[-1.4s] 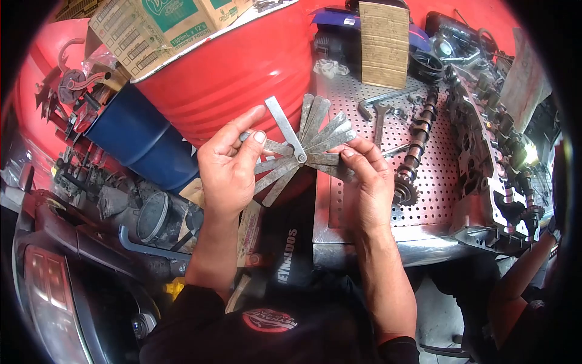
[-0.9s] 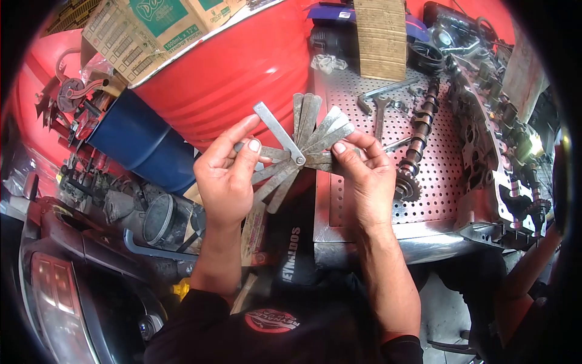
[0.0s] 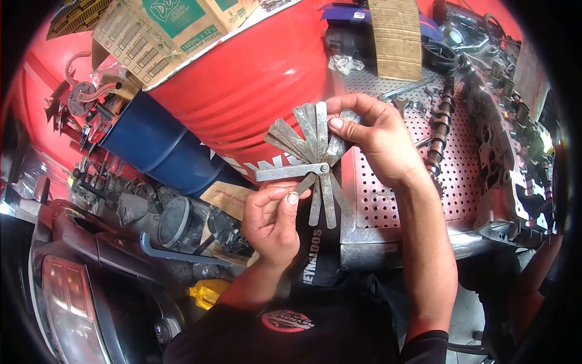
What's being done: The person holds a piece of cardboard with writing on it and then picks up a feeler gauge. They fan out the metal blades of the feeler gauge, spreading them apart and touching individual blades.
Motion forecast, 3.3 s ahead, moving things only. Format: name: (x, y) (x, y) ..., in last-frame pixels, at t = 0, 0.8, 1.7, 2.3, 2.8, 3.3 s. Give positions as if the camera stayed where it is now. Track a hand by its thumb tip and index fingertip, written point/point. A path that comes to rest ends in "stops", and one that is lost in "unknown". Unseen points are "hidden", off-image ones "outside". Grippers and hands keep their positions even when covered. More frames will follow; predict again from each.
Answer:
left hand: (290, 196)/(283, 190) (266, 198)/(256, 183) (277, 143)/(279, 136) (278, 133)/(277, 129) (275, 136)/(272, 125) (279, 139)/(276, 147)
right hand: (330, 120)/(324, 111) (324, 124)/(320, 112) (286, 117)/(285, 108) (292, 117)/(286, 111) (304, 113)/(297, 106) (306, 113)/(299, 108)

